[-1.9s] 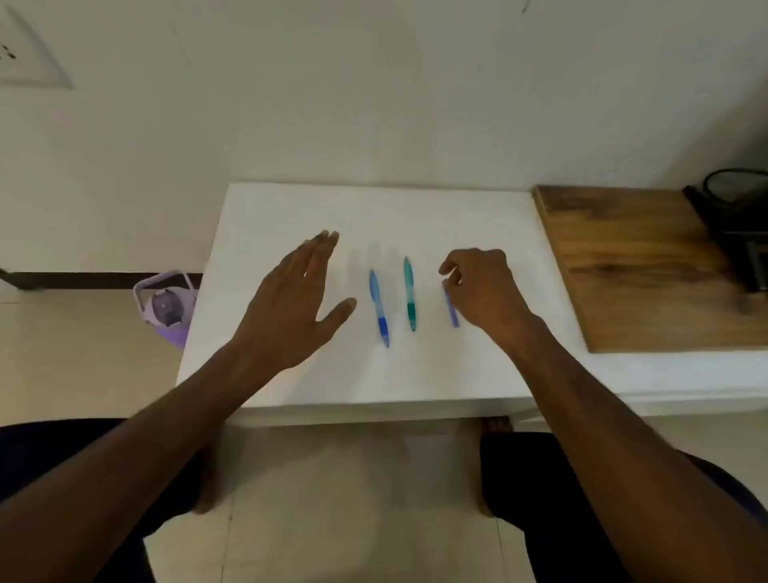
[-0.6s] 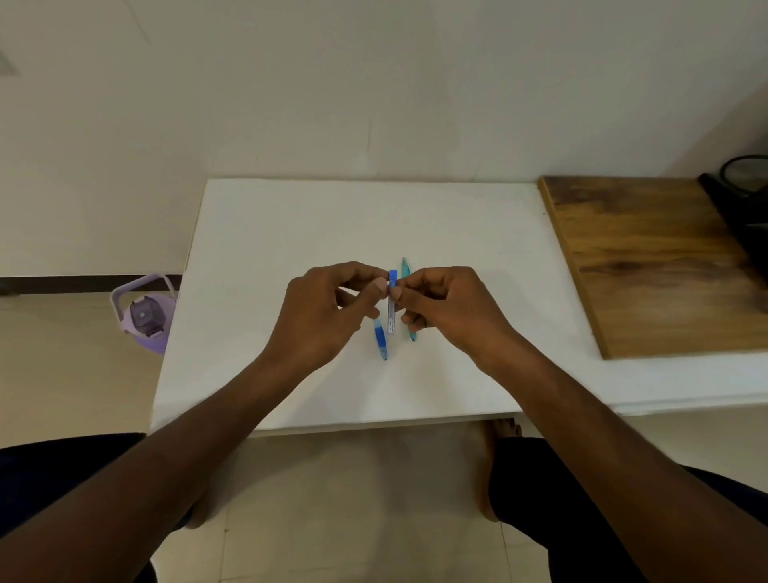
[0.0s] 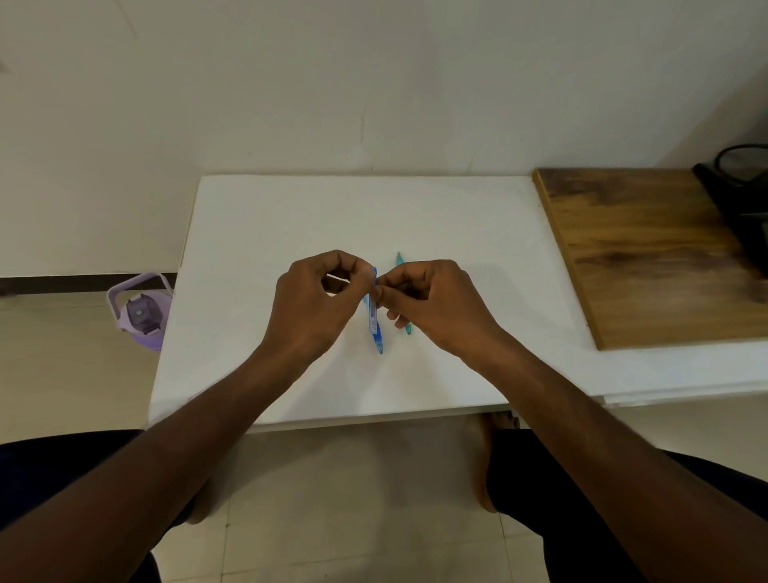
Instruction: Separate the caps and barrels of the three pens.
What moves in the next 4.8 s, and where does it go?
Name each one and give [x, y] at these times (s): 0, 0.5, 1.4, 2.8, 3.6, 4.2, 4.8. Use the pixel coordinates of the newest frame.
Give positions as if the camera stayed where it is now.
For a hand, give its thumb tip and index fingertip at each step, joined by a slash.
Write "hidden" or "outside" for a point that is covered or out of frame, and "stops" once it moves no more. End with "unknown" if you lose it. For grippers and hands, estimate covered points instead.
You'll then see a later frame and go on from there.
blue mechanical pencil: [376, 328] [376, 328] [350, 304] [303, 329] [311, 341] [319, 347] [300, 366]
clear blue lead refill tube: [372, 304] [434, 317] [418, 332] [418, 332] [418, 332] [423, 317] [345, 314]
small blue refill tube cap: [407, 284] [429, 295] hidden hidden hidden [429, 294] [348, 288]
light blue pencil end cap: [362, 272] [362, 272] [378, 266] [353, 310] stops
tiny pencil eraser plug: hidden hidden hidden [329, 276] [353, 297] [367, 309] [367, 309]
left hand: [365, 265]/[370, 273] [375, 327]/[379, 307] [359, 315]/[351, 302] [333, 288]/[329, 296] [330, 302]/[323, 303] [332, 311]/[314, 311] [355, 292]/[352, 288]
right hand: [375, 288]/[374, 286] [423, 303]/[439, 309] [380, 259]/[380, 266] [340, 274]/[335, 275] [364, 302]/[383, 302] [420, 304]/[449, 302] [353, 300]/[363, 295]

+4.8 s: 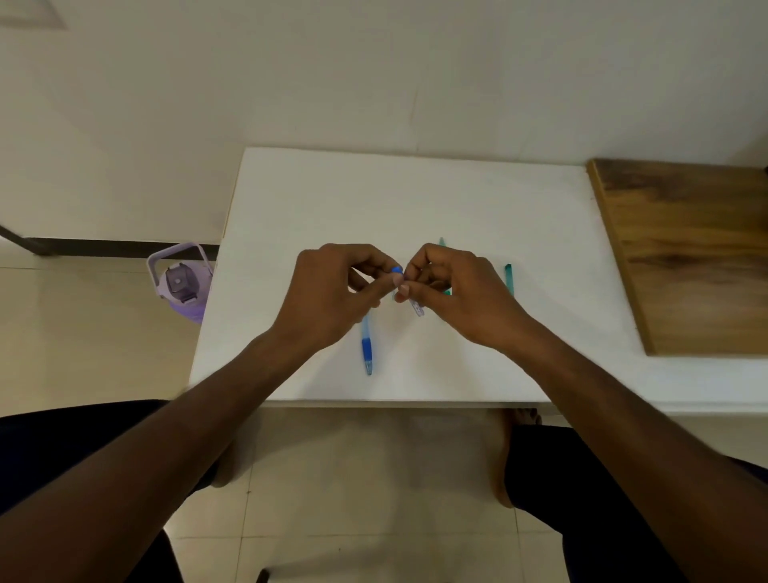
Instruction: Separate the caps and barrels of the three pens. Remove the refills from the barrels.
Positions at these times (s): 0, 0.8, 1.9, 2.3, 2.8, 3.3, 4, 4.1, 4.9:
clear blue lead refill tube: [409, 296] [452, 261] [376, 275] [389, 272] [404, 280] [437, 250] [433, 250] [431, 252] [412, 252]
small blue refill tube cap: [396, 270] hidden [408, 336] stops
left hand: [402, 276]/[398, 271] [405, 316]/[388, 309] [282, 206]/[392, 192] [294, 207]/[400, 197] [288, 202]/[395, 192] [371, 230]/[379, 236] [378, 230]/[375, 239] [378, 230]/[377, 236] [378, 231]/[374, 230]
right hand: [398, 283]/[408, 279] [436, 244]/[441, 250] [366, 280]/[379, 274] [382, 275]/[396, 272] [387, 276]/[402, 268] [418, 241]/[423, 237] [414, 243]/[420, 234] [412, 244]/[419, 235] [395, 246]/[405, 242]

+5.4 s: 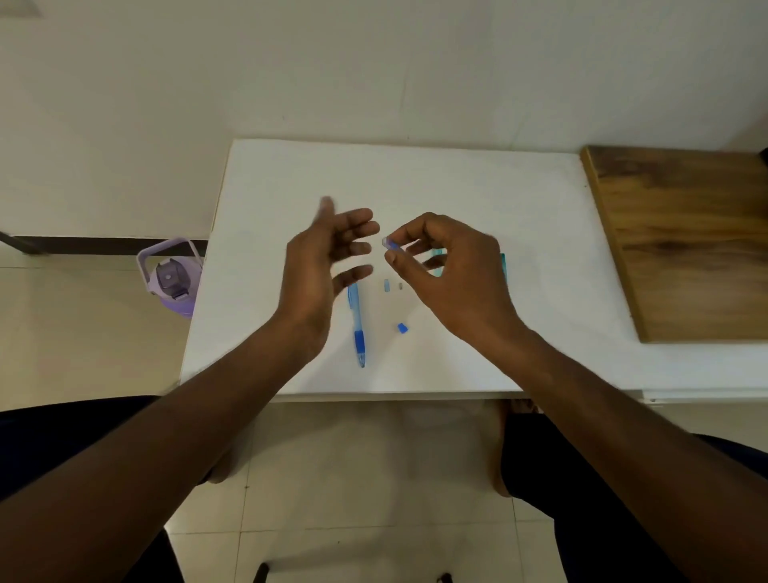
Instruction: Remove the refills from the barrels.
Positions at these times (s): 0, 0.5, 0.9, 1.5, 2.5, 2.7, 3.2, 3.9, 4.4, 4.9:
clear blue lead refill tube: [394, 245] [395, 280] [401, 272] [424, 236] [407, 256] [411, 259] [412, 267] [471, 293] [473, 318] [473, 318]
thin pencil lead refill: hidden hidden hidden [380, 229] [387, 224] [387, 231] [383, 242] [377, 258] [402, 286] [404, 257]
left hand: [328, 205]/[366, 218] [306, 227]/[390, 223] [290, 209]/[383, 204] [348, 215]/[367, 227] [370, 218]/[373, 218] [369, 222]/[371, 223] [369, 213]/[368, 215] [364, 225]/[366, 233] [393, 251]/[393, 259] [361, 263]/[329, 281]
right hand: [387, 247]/[394, 243] [375, 289]/[382, 272] [378, 274]/[379, 262] [402, 234]/[403, 223] [392, 246]/[397, 234] [396, 250]/[395, 239] [396, 240]/[386, 237] [463, 265]/[474, 263] [426, 265]/[424, 267] [406, 271]/[404, 268]

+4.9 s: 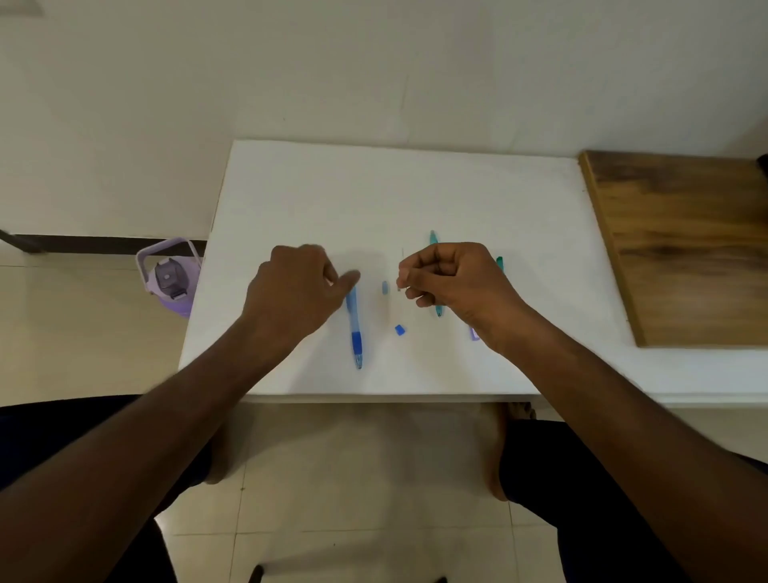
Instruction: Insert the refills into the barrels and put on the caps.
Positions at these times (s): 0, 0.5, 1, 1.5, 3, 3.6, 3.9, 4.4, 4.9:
blue mechanical pencil: [355, 325] [378, 271] [385, 267] [384, 266] [352, 238] [343, 262] [349, 267] [345, 243] [346, 221]
light blue pencil end cap: [385, 287] [385, 287] [385, 287] [385, 287] [385, 287] [385, 287] [385, 287] [385, 287] [384, 264]
tiny pencil eraser plug: [398, 288] [398, 288] [398, 288] [398, 288] hidden [398, 249] [399, 254] [365, 222] [364, 212]
thin pencil lead refill: [402, 260] [409, 248] [417, 236] [414, 236] hidden hidden hidden hidden hidden
left hand: [359, 265]/[328, 283] [388, 280]/[377, 270] [396, 272]/[388, 251] [392, 269]/[385, 251] [372, 243]/[377, 217] [371, 259]/[385, 245] [376, 266]/[389, 251] [349, 241]/[366, 210] [350, 221]/[358, 207]
right hand: [404, 274]/[402, 271] [426, 228]/[424, 235] [428, 222]/[427, 227] [421, 231]/[420, 233] [403, 216]/[399, 219] [406, 243]/[409, 249] [406, 252]/[407, 256] [394, 258]/[394, 256] [384, 276]/[386, 274]

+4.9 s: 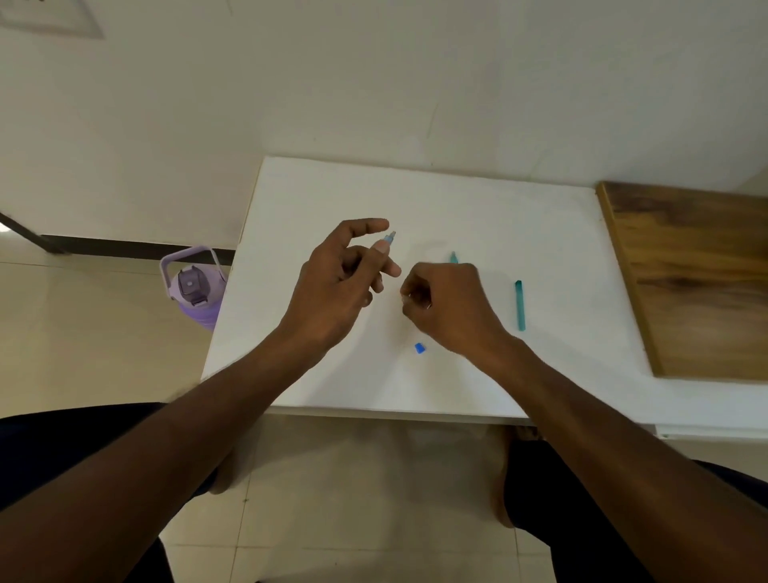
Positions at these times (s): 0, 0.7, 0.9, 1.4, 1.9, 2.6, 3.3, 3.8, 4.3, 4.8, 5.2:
blue mechanical pencil: [385, 243] [403, 256] [405, 259] [409, 259] [377, 289] [398, 312] [390, 326] stops
clear blue lead refill tube: [493, 343] [493, 343] [493, 343] [493, 343] [493, 343] [493, 338] [463, 307] [450, 294] [428, 303] [439, 298] [434, 301]
small blue refill tube cap: [420, 347] [420, 347] [420, 347] [420, 347] [420, 347] [420, 347] [420, 347] [421, 309] [422, 264] stops
light blue pencil end cap: [409, 282] [413, 244] [412, 251] [413, 253] [388, 239] [388, 267] [380, 281] stops
left hand: [382, 241]/[389, 228] [396, 251]/[404, 252] [397, 257]/[406, 254] [397, 251]/[412, 258] [376, 242]/[387, 234] [394, 275]/[385, 268] [436, 353]/[437, 332] [429, 334]/[419, 328] [413, 259]/[417, 257] stops
right hand: [406, 294]/[408, 292] [423, 241]/[424, 235] [421, 247]/[419, 241] [421, 252]/[418, 252] [437, 263]/[435, 248] [481, 327]/[505, 322] [450, 296]/[465, 296] [442, 283]/[455, 288] [416, 290]/[421, 289] [425, 284]/[429, 283] [422, 288]/[429, 287]

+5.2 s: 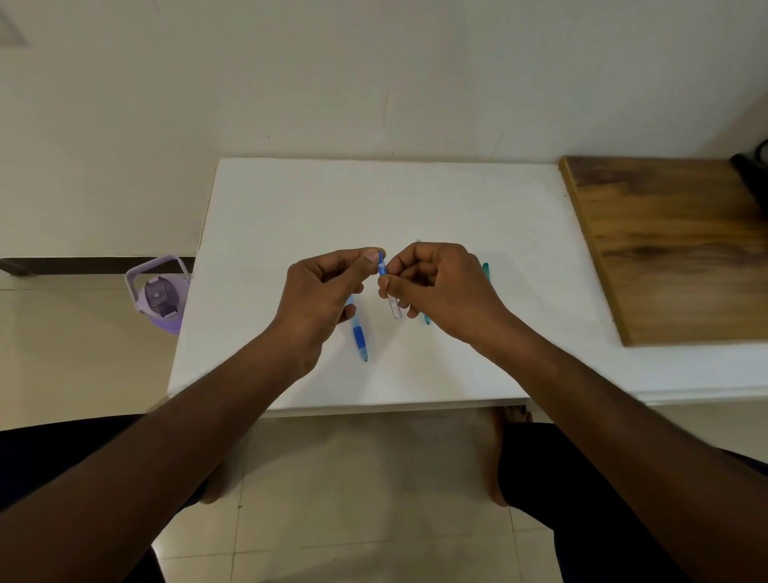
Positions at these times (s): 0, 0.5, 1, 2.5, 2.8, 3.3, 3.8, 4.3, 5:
green mechanical pencil: [426, 319] [426, 319] [426, 319] [360, 281] [364, 284] [396, 281] [429, 291] [414, 298] [404, 305]
clear blue lead refill tube: [390, 291] [418, 271] [469, 290] hidden hidden hidden hidden hidden hidden
small blue refill tube cap: [382, 256] [410, 245] [459, 270] hidden hidden hidden hidden hidden hidden
green pencil end cap: [419, 243] [419, 243] [419, 243] [348, 226] [354, 232] [371, 238] [373, 276] [375, 312] [375, 312]
left hand: [369, 252]/[376, 251] [370, 247]/[374, 234] [362, 273]/[356, 282] [345, 226]/[349, 210] [347, 222]/[353, 216] [365, 226]/[361, 220] [378, 294]/[372, 290] [375, 238]/[375, 240] [379, 246]/[383, 248]
right hand: [382, 279]/[391, 277] [415, 263]/[419, 264] [457, 272]/[476, 279] [364, 276]/[361, 270] [365, 280]/[364, 263] [390, 281]/[385, 262] [411, 281]/[418, 264] [400, 288]/[406, 272] [393, 303]/[399, 285]

